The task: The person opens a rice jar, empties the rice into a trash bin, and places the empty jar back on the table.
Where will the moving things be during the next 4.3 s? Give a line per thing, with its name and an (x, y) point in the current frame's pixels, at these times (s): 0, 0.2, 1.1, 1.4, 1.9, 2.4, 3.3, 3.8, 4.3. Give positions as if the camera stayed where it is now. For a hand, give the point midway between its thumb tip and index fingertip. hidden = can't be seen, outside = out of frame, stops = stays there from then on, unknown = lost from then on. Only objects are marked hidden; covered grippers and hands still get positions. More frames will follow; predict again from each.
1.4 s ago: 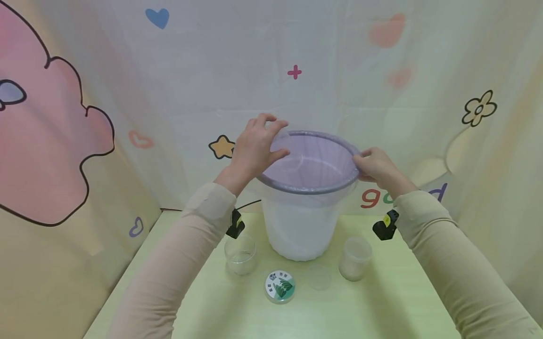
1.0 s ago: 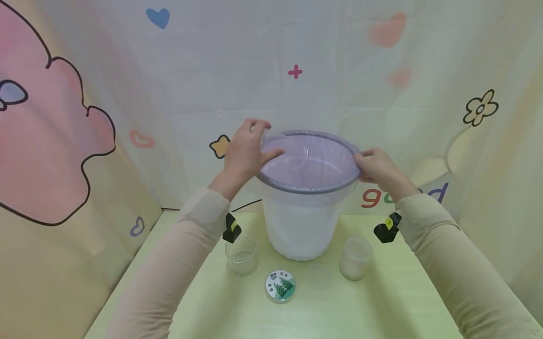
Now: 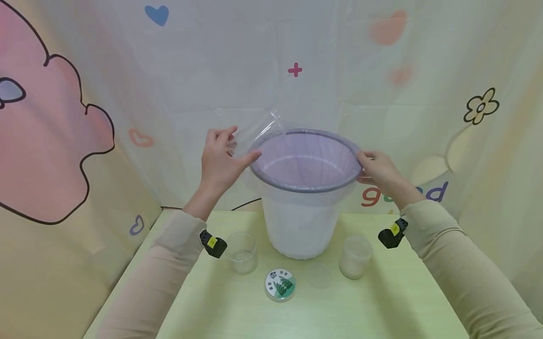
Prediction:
tall clear glass: (257, 135) (242, 138) (219, 190) (211, 212) (203, 238) (206, 252) (212, 250) (213, 247) (215, 241)
left hand: (252, 142) (243, 150) (225, 199) (218, 220) (212, 241) (213, 252) (218, 250) (218, 248) (220, 242)
right hand: (354, 154) (354, 155) (353, 154) (354, 155) (358, 168) (352, 193) (338, 227) (338, 233) (340, 237)

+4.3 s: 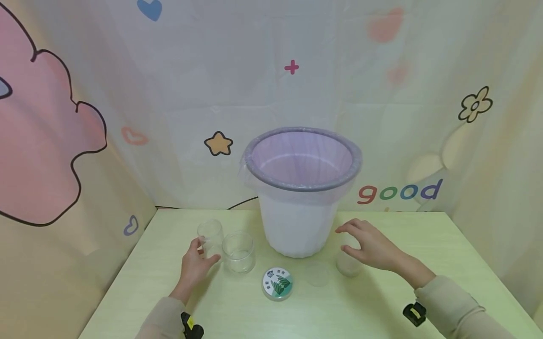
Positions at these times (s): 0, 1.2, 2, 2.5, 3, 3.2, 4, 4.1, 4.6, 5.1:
clear plastic rice jar: (348, 258) (347, 258) (347, 259) (346, 259) (338, 261) (333, 263) (314, 270) (311, 271) (301, 270) (297, 268)
clear round jar lid: (350, 243) (351, 244) (350, 244) (349, 245) (341, 248) (335, 250) (316, 256) (312, 257) (303, 258) (299, 257)
left hand: (216, 242) (209, 240) (236, 244) (253, 251) (274, 257) (283, 260) (299, 262) (300, 262) (305, 260) (305, 260)
right hand: (337, 235) (340, 241) (340, 242) (339, 243) (332, 246) (327, 249) (308, 255) (305, 255) (294, 254) (290, 253)

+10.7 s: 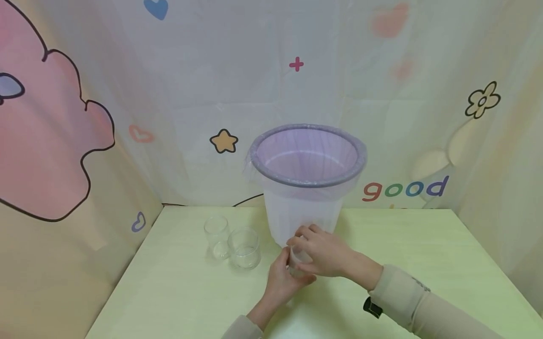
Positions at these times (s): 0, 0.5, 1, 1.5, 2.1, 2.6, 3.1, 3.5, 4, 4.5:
clear plastic rice jar: (299, 264) (297, 264) (295, 263) (288, 262) (280, 261) (277, 262) (277, 261) (276, 261) (276, 261) (272, 258)
clear round jar lid: (302, 253) (302, 255) (306, 252) (317, 248) (330, 257) (338, 265) (345, 272) stops
left hand: (306, 255) (305, 254) (302, 255) (293, 255) (286, 256) (283, 257) (283, 257) (282, 257) (282, 257) (278, 255)
right hand: (293, 250) (294, 252) (298, 250) (310, 247) (321, 254) (329, 259) (335, 265) (334, 267) (332, 266) (335, 252)

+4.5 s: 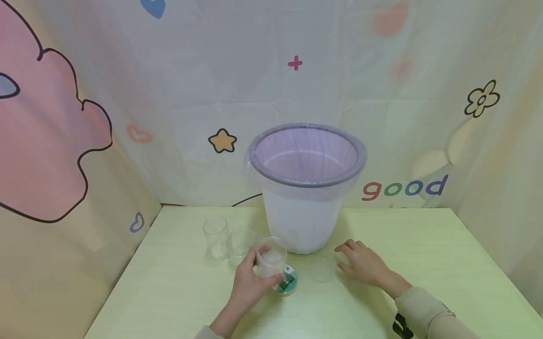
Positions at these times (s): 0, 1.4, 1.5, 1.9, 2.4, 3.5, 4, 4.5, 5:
clear plastic rice jar: (271, 258) (233, 229) (231, 227) (222, 219) (215, 207) (212, 174) (214, 159) (219, 145) (228, 135)
left hand: (278, 255) (243, 228) (240, 226) (231, 218) (225, 208) (223, 178) (223, 164) (227, 152) (234, 140)
right hand: (335, 252) (359, 196) (361, 192) (367, 171) (365, 150) (354, 153) stops

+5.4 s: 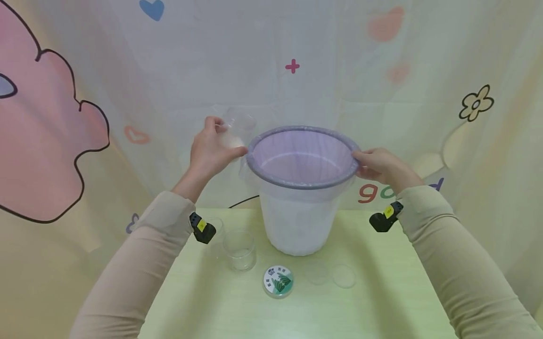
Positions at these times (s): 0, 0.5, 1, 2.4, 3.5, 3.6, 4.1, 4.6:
clear plastic rice jar: (235, 131) (246, 128) (257, 128) (267, 133) (273, 139) (273, 139) (274, 140) (273, 145)
left hand: (239, 139) (247, 135) (254, 133) (267, 136) (270, 140) stops

